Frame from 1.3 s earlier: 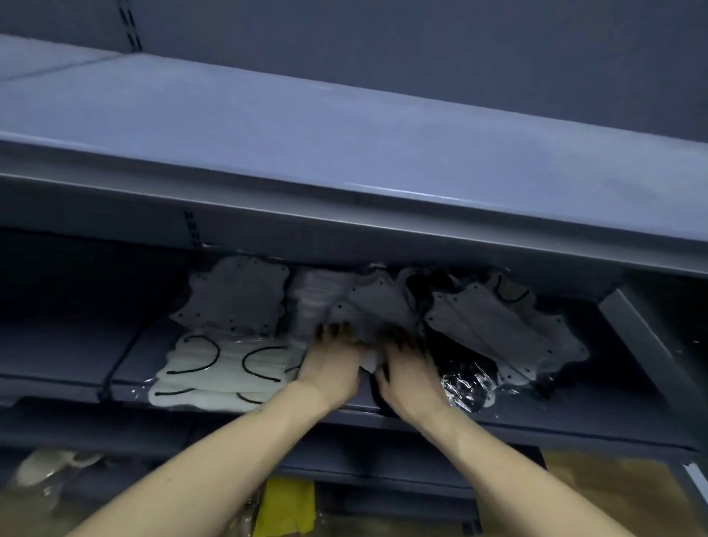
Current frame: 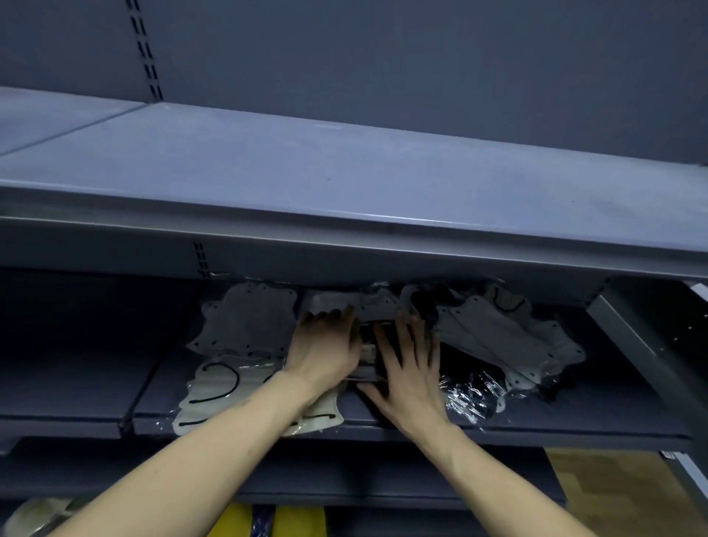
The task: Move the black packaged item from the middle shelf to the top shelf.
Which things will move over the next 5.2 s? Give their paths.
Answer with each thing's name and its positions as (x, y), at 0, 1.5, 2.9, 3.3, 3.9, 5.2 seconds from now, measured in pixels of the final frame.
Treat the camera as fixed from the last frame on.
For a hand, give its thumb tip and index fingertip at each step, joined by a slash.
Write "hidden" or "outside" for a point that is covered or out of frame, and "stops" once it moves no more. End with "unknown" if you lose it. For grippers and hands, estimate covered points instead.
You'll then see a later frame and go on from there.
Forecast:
stack of black masks in clear wrappers: (365, 345) (344, 383) (339, 376) (341, 373) (341, 375) (353, 372)
grey mask in clear wrapper: (371, 319) (380, 340) (375, 336) (369, 331) (369, 331) (373, 313)
left hand: (353, 332)/(348, 332) (327, 389)/(345, 352) (329, 359)/(327, 345) (340, 376)/(336, 343) (334, 383)/(350, 345) (336, 330)/(347, 324)
right hand: (366, 383)/(379, 328) (381, 379)/(375, 371) (330, 398)/(335, 358) (387, 364)/(393, 343) (368, 362)/(379, 334) (392, 339)/(392, 315)

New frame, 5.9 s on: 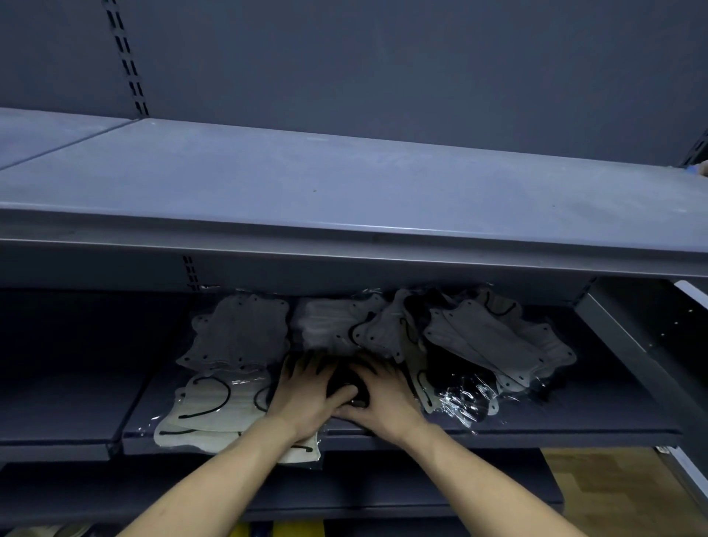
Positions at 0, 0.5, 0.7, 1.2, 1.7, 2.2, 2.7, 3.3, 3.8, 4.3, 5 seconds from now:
grey mask in clear wrapper: (382, 330) (382, 330) (388, 327) (385, 332) (386, 334) (390, 332) (403, 328) (407, 327) (406, 328) (398, 330) (398, 330)
left hand: (354, 389)/(338, 358) (353, 415)/(350, 359) (359, 395)/(346, 358) (347, 388)/(344, 356) (347, 389)/(344, 356) (347, 388)/(343, 355) (348, 388)/(344, 355) (347, 388)/(344, 355) (347, 388)/(344, 355) (349, 390)/(337, 353) (349, 398)/(325, 368)
right hand: (331, 408)/(344, 364) (363, 364)/(367, 355) (355, 357)/(354, 348) (359, 349)/(355, 322) (356, 349)/(351, 332) (358, 343)/(369, 320) (375, 341)/(379, 332) (395, 356)/(378, 326) (381, 341)/(376, 334) (348, 369)/(343, 357) (343, 382)/(349, 354)

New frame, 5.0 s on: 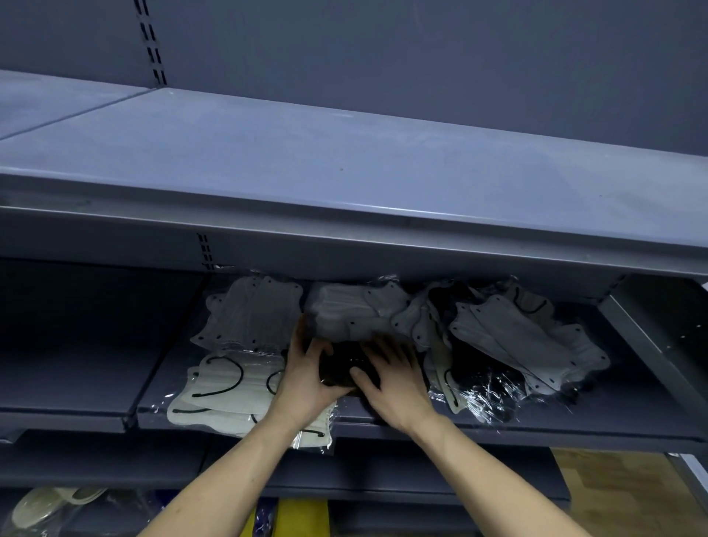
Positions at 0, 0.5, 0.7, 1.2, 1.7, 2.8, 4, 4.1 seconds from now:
stack of black masks in clear wrappers: (345, 368) (351, 365) (354, 367) (366, 374) (369, 374) (361, 361) (357, 379) (357, 379)
left hand: (361, 385)/(338, 354) (354, 379)/(353, 362) (362, 383)/(335, 359) (382, 392)/(374, 355) (389, 394)/(375, 356) (388, 396)/(333, 319) (353, 419)/(334, 337) (352, 420)/(335, 338)
right hand: (356, 369)/(362, 341) (365, 362)/(369, 350) (375, 362)/(368, 355) (433, 376)/(445, 357) (424, 375)/(417, 354) (387, 385)/(372, 354) (358, 414)/(375, 350) (357, 417)/(373, 347)

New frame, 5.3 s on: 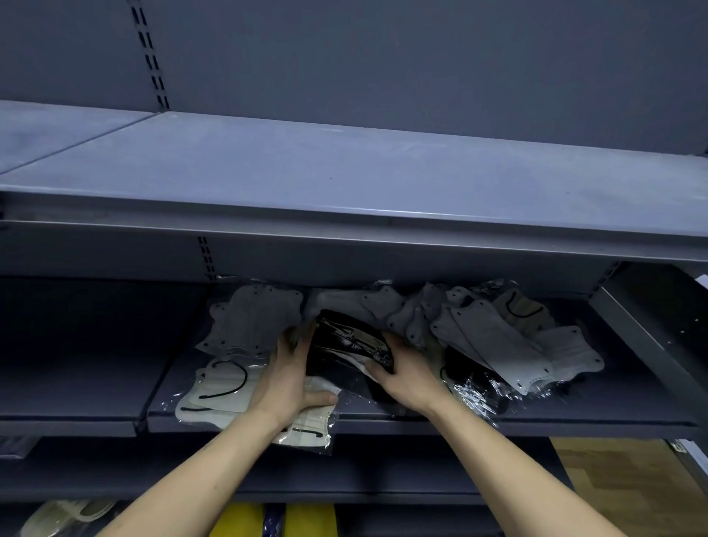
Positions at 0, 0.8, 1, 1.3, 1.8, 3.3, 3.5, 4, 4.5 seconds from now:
stack of black masks in clear wrappers: (350, 354) (349, 352) (352, 350) (352, 368) (352, 367) (278, 455) (221, 513) outside outside
left hand: (336, 399)/(314, 315) (331, 358)/(332, 320) (310, 381)/(327, 335) (309, 378)/(321, 359) (314, 400)/(326, 351) (225, 476)/(269, 415) outside/(205, 470) outside outside
right hand: (365, 362)/(374, 336) (361, 390)/(371, 322) (365, 375)/(369, 324) (353, 395)/(358, 333) (372, 390)/(363, 348) (325, 514)/(310, 417) outside/(256, 470) outside outside

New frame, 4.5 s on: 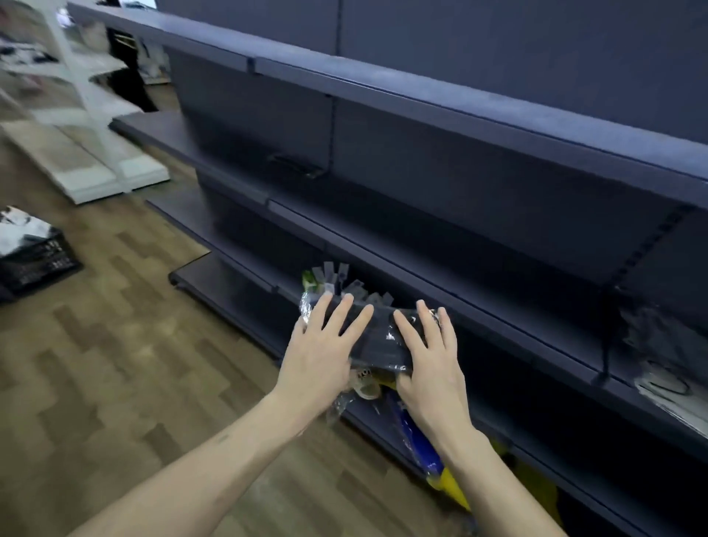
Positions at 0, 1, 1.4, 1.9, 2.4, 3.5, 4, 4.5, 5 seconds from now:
stack of black masks in clear wrappers: (374, 335) (226, 232) (239, 211) (270, 201) (315, 170) (321, 184) (310, 180) (313, 173) (313, 173)
left hand: (330, 370)/(359, 315) (160, 204)/(176, 191) (162, 179)/(182, 166) (199, 159)/(223, 146) (263, 146)/(271, 122) (281, 164)/(291, 155) (260, 160)/(271, 153) (212, 173)/(226, 161) (240, 215)/(259, 202)
right hand: (405, 369)/(399, 312) (226, 223)/(211, 191) (223, 198)/(216, 170) (237, 175)/(248, 156) (286, 157)/(296, 144) (284, 165)/(299, 158) (268, 159)/(285, 153) (223, 170)/(243, 166) (246, 222)/(271, 219)

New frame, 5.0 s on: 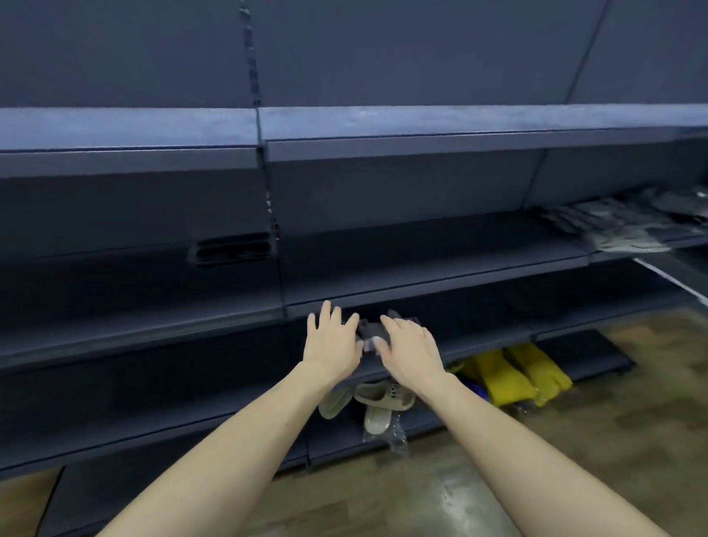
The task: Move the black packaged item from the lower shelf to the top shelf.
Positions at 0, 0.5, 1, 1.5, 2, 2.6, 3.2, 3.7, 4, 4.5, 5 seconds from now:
black mask in clear wrapper: hidden hidden (694, 222) (694, 222) (694, 222) (694, 222) (684, 218) (683, 218) (673, 217) (663, 218) (663, 222)
left hand: (360, 337)/(354, 308) (598, 366)/(584, 332) (688, 337)/(675, 316) (707, 295)/(700, 277) outside outside (702, 232)/(688, 228) (695, 222)/(680, 223) (680, 222)/(673, 223) (675, 229)/(657, 217) (658, 233)/(655, 229)
right hand: (378, 337)/(385, 315) (611, 363)/(618, 345) (692, 342)/(704, 326) outside outside outside (697, 216)/(680, 211) (694, 218)/(679, 207) (687, 223)/(673, 211) (682, 221)/(665, 218) (688, 225)/(685, 222)

